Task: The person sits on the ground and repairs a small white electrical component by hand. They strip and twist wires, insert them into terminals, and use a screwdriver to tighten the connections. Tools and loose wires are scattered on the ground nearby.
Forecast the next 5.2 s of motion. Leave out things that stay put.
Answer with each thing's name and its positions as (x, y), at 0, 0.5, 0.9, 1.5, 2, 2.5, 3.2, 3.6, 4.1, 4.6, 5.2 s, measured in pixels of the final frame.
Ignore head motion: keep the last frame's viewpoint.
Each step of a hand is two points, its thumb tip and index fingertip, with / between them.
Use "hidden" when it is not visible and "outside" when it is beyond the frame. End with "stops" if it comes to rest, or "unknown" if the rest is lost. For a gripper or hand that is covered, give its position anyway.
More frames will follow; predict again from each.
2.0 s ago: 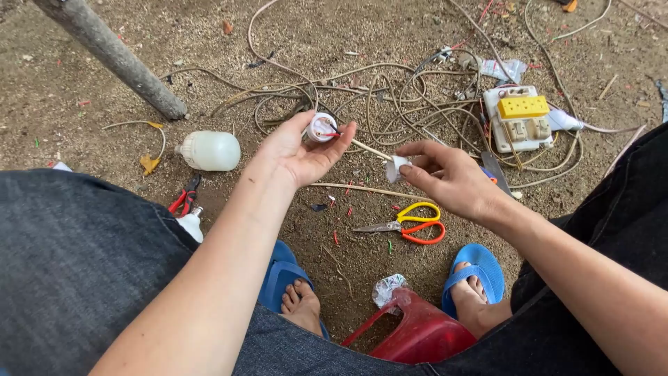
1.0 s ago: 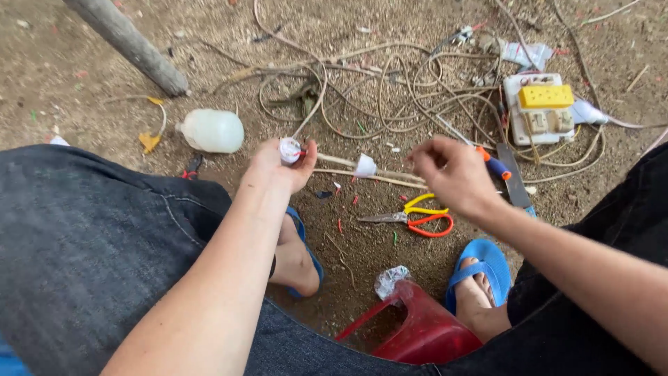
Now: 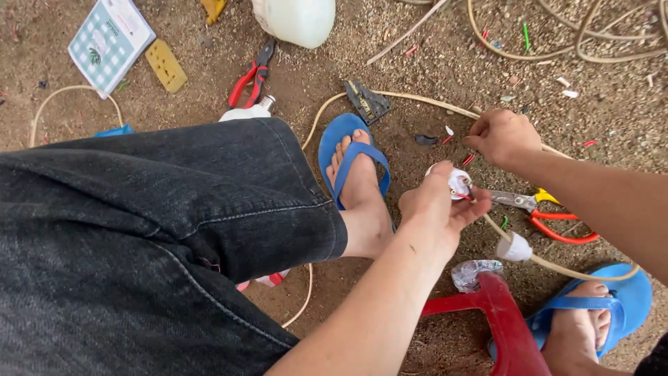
white lamp socket: (457, 184) (460, 173) (480, 139) (611, 176) (561, 192) (560, 196) (553, 193) (555, 192) (556, 194) (554, 190) (555, 188)
white socket cap: (514, 248) (513, 240) (546, 226) outside (632, 290) (633, 295) (622, 291) (622, 291) (626, 295) (621, 291) (618, 287)
beige electrical cable: (569, 273) (562, 266) (605, 262) (646, 242) (604, 251) (599, 257) (591, 245) (587, 247) (593, 252) (589, 246) (587, 243)
left hand: (448, 165)/(454, 180) (452, 152)/(457, 173) (474, 111)/(488, 132) (611, 150)/(601, 168) (560, 171)/(556, 183) (553, 172)/(555, 189) (544, 166)/(553, 187) (547, 162)/(554, 184) (553, 169)/(560, 189) (547, 162)/(557, 185) (546, 158)/(557, 181)
right hand: (469, 143)/(471, 136) (474, 140)/(476, 140) (591, 98)/(592, 100) outside outside outside outside outside outside outside/(663, 254) outside/(662, 246)

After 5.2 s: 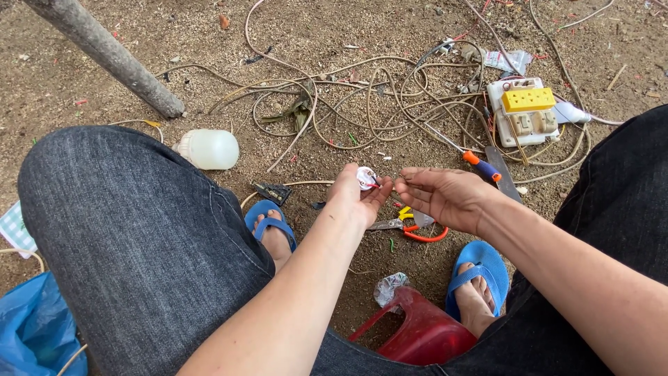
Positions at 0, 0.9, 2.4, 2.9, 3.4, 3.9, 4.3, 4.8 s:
white lamp socket: (366, 179) (368, 178) (373, 159) (382, 146) (383, 139) (380, 144) (377, 155) (379, 160)
white socket cap: (423, 218) (424, 220) (430, 206) hidden hidden hidden hidden hidden
beige electrical cable: (397, 202) (399, 202) (406, 192) (403, 192) (401, 192) (315, 182) (322, 182) (320, 181)
left hand: (352, 164)/(367, 176) (351, 162)/(369, 176) (363, 138)/(379, 156) (369, 126)/(384, 141) (374, 119)/(383, 136) (370, 126)/(376, 146) (372, 137)/(375, 160) (366, 145)/(383, 155)
right hand: (406, 177)/(399, 173) (401, 181)/(395, 178) (383, 164)/(384, 154) (389, 159)/(389, 135) (390, 157)/(392, 128) (387, 161)/(386, 131) (388, 164)/(383, 150) (388, 169)/(382, 159)

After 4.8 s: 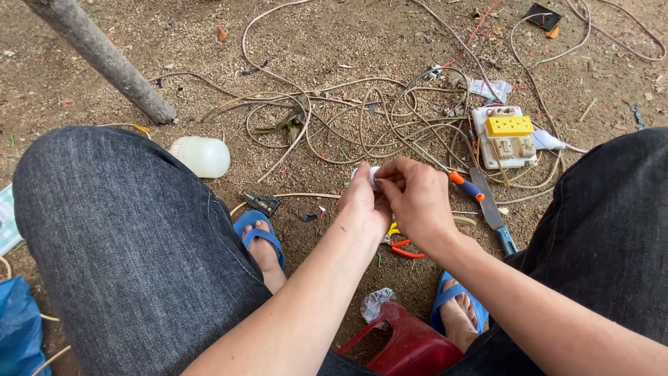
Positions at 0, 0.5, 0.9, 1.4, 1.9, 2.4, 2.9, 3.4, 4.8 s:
white lamp socket: (372, 176) (372, 179) (372, 178) (370, 177) (370, 177) (370, 176) (370, 173) (374, 170) (379, 157)
left hand: (360, 162)/(375, 172) (359, 161)/(370, 174) (361, 160)/(369, 175) (360, 161)/(367, 175) (361, 160)/(367, 173) (362, 160)/(368, 173) (360, 156)/(371, 169) (362, 151)/(372, 165) (366, 140)/(368, 158)
right hand: (382, 186)/(375, 176) (382, 181)/(381, 174) (384, 179)/(382, 171) (380, 186)/(377, 178) (378, 187)/(376, 176) (379, 185)/(376, 177) (376, 184)/(374, 172) (384, 183)/(388, 146) (390, 174)/(397, 131)

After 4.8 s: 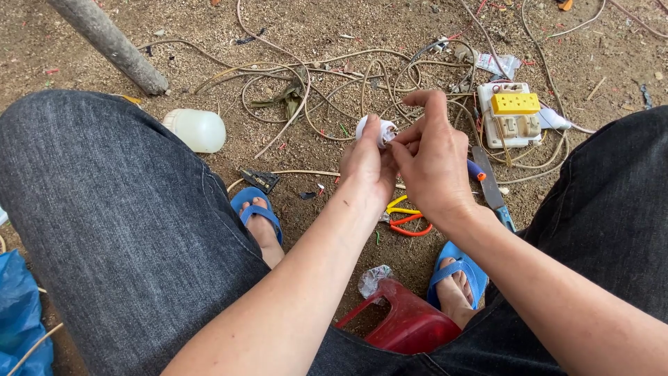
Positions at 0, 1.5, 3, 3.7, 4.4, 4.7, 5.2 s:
white lamp socket: (383, 132) (382, 135) (376, 161) (374, 159) (378, 152) (378, 153) (382, 157)
left hand: (371, 113)/(371, 133) (371, 117)/(372, 134) (365, 140)/(380, 154) (367, 136)/(377, 156) (374, 133)/(382, 152) (368, 132)/(387, 149) (370, 134)/(392, 150)
right hand: (396, 149)/(406, 102) (391, 148)/(393, 144) (387, 166)/(393, 165) (386, 164)/(390, 161) (388, 152)/(396, 158) (383, 149)/(396, 158) (385, 144)/(400, 167)

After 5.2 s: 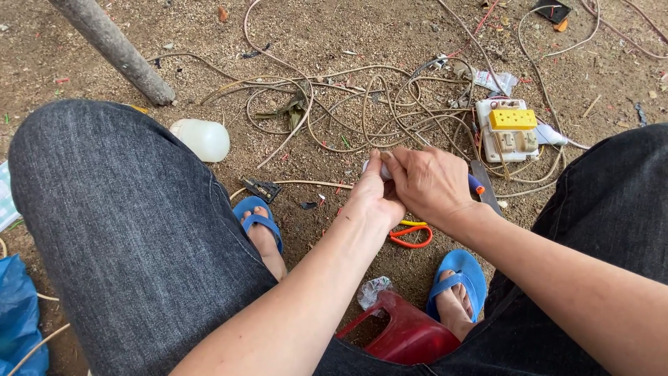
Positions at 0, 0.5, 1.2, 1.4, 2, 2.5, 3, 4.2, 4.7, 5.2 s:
white lamp socket: (383, 168) (387, 162) (378, 144) (374, 134) (383, 132) (384, 122) (370, 122) (380, 121) (383, 121) (383, 126)
white socket cap: hidden hidden (433, 185) (430, 178) (434, 184) (438, 178) (426, 183) (425, 193) stops
beige electrical cable: (322, 184) (417, 201) (406, 152) (404, 141) (412, 201) (413, 201) (406, 158) (403, 199) (415, 174) (419, 178)
left hand: (372, 145)/(393, 161) (372, 141)/(391, 159) (364, 129)/(378, 148) (361, 122)/(371, 137) (376, 116)/(384, 130) (382, 115)/(384, 124) (369, 120)/(372, 128) (391, 122)/(385, 124) (393, 124)/(383, 125) (394, 130)/(377, 131)
right hand: (387, 155)/(401, 177) (406, 164)/(401, 158) (408, 156)/(406, 145) (407, 146)/(405, 136) (404, 132)/(404, 122) (419, 125)/(419, 122) (413, 134)/(416, 129) (390, 120)/(404, 129) (400, 117)/(405, 130) (393, 122)/(405, 131)

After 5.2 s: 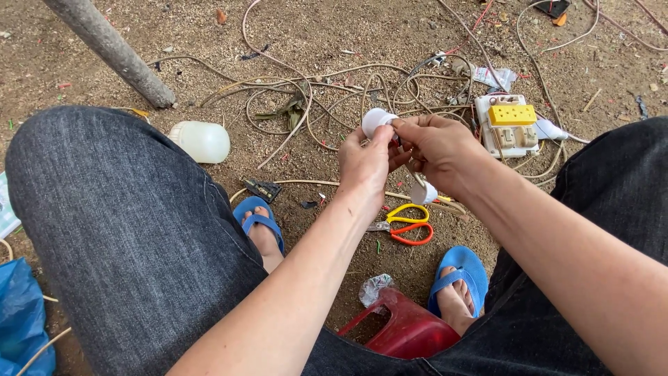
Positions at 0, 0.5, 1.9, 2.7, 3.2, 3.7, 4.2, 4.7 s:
white lamp socket: (378, 123) (381, 133) (376, 141) (381, 137) (387, 138) (388, 152) (378, 148) (375, 143)
white socket cap: (423, 193) (430, 195) (425, 194) (425, 199) (421, 205) (425, 211) (421, 204) (418, 202)
beige electrical cable: (414, 174) (418, 176) (400, 193) (414, 181) (411, 186) (412, 191) (405, 186) (402, 179)
left hand: (388, 127)/(373, 129) (387, 130)/(385, 135) (367, 134)/(375, 146) (382, 131)/(390, 139) (383, 135)/(386, 141) (381, 142)/(385, 157) (370, 137)/(375, 154) (376, 131)/(377, 145)
right hand: (387, 119)/(400, 128) (400, 134)/(398, 124) (412, 151)/(398, 141) (384, 138)/(395, 128) (391, 140)/(403, 132) (395, 144)/(407, 145) (420, 148)/(404, 135) (396, 152)/(387, 145)

